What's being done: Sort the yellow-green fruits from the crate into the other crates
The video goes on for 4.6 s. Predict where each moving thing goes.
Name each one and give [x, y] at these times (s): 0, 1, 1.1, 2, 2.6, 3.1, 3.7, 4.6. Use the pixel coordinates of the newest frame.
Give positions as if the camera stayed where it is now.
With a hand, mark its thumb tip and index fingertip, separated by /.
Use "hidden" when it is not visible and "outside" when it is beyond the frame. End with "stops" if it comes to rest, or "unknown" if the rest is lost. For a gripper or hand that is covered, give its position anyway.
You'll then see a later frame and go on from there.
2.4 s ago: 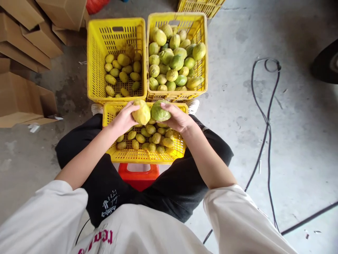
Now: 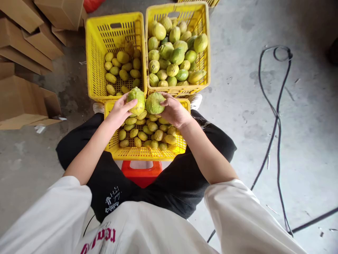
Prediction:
bumpy yellow-green fruit: [136, 102] [139, 104] [140, 105] [134, 104] [136, 110] [136, 110] [139, 106] [139, 110]
left hand: [139, 98]/[136, 92] [140, 96]/[138, 95] [140, 95]/[138, 95] [137, 95]/[136, 95] [134, 103]/[134, 102] [143, 103]/[135, 100] [143, 103]/[137, 96] [146, 105]/[140, 101]
right hand: [155, 98]/[155, 94] [158, 91]/[156, 92] [158, 88]/[156, 92] [156, 96]/[151, 95] [156, 91]/[149, 100] [150, 100]/[146, 97] [151, 100]/[154, 93] [155, 98]/[154, 99]

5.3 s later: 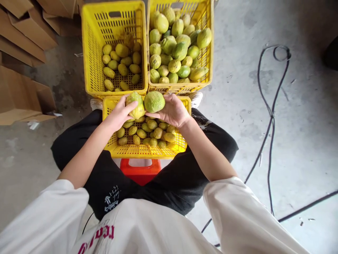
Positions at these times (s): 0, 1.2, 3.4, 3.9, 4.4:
large green fruit: [154, 102] [150, 106] [172, 114] stops
left hand: [140, 100]/[135, 95] [140, 109]/[133, 98] outside [147, 164]/[143, 157] [129, 153]/[127, 146]
right hand: [157, 92]/[150, 95] [145, 98]/[147, 102] [168, 143]/[165, 137] unknown

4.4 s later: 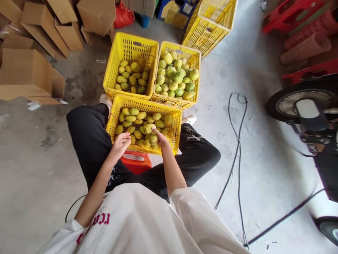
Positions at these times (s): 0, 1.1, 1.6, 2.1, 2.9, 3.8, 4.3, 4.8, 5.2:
left hand: [132, 138]/[129, 134] [135, 130]/[133, 133] [138, 134]/[137, 128] [137, 134]/[133, 132] [138, 135]/[132, 131] [135, 134]/[133, 132] [142, 140]/[137, 133] [135, 133]/[135, 131] [134, 130]/[133, 130]

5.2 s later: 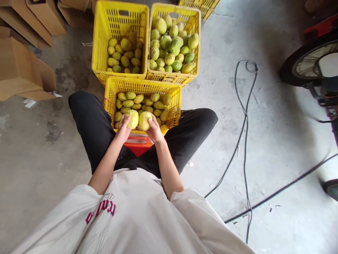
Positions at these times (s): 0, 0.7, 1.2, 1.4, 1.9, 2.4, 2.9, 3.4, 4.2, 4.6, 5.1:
left hand: [131, 113]/[130, 113] [130, 113]/[130, 113] [140, 123]/[132, 117] [137, 120]/[130, 114] [138, 118]/[133, 115] [132, 117]/[132, 114] [135, 118]/[132, 112] [135, 116]/[132, 117] [137, 121]/[131, 116] [132, 115]/[129, 115] [137, 119]/[130, 117]
right hand: [146, 117]/[146, 114] [146, 117]/[148, 113] [146, 117]/[147, 116] [148, 116]/[148, 116] [144, 120]/[149, 116] [148, 116]/[148, 115] [146, 118]/[145, 118] [146, 119]/[146, 115] [145, 124]/[147, 113] [141, 119]/[145, 113] [141, 121]/[143, 112]

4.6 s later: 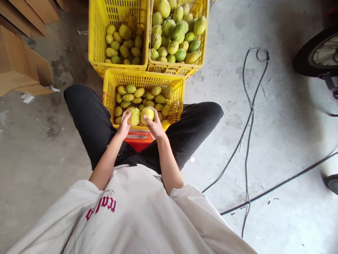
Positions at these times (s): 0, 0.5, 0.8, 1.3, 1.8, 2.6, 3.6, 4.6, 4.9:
bumpy yellow-green fruit: [133, 116] [131, 117] [134, 117] [132, 119] [134, 118] [130, 126] [131, 123] [135, 123] [135, 122]
smooth yellow-green fruit: [147, 116] [146, 115] [149, 115] [146, 115] [147, 117] [148, 124] [147, 125] [148, 122] [148, 122]
left hand: [132, 110]/[129, 110] [137, 114]/[130, 112] [135, 111]/[131, 111] [135, 115]/[131, 113] [132, 112]/[132, 113] [128, 120]/[131, 121] [128, 119]/[131, 118] [133, 121]/[135, 114] [132, 118]/[135, 113]
right hand: [141, 115]/[145, 108] [141, 116]/[144, 107] [141, 116]/[148, 109] [144, 114]/[146, 111] [147, 113]/[149, 112] [144, 122]/[146, 119] [145, 121]/[145, 118] [148, 119]/[149, 114] [151, 115]/[148, 112]

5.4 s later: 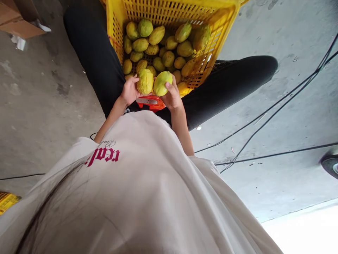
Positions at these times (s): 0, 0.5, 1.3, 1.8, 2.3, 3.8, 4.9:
left hand: [137, 71]/[147, 69] [142, 77]/[147, 70] [144, 75]/[145, 68] [144, 77]/[142, 71] [139, 78]/[143, 69] [146, 81]/[142, 77] [146, 82]/[138, 75]
right hand: [160, 81]/[166, 75] [169, 75]/[163, 77] [160, 82]/[160, 79] [170, 68]/[159, 79] [158, 81]/[160, 78] [155, 85]/[159, 73] [152, 87]/[160, 77]

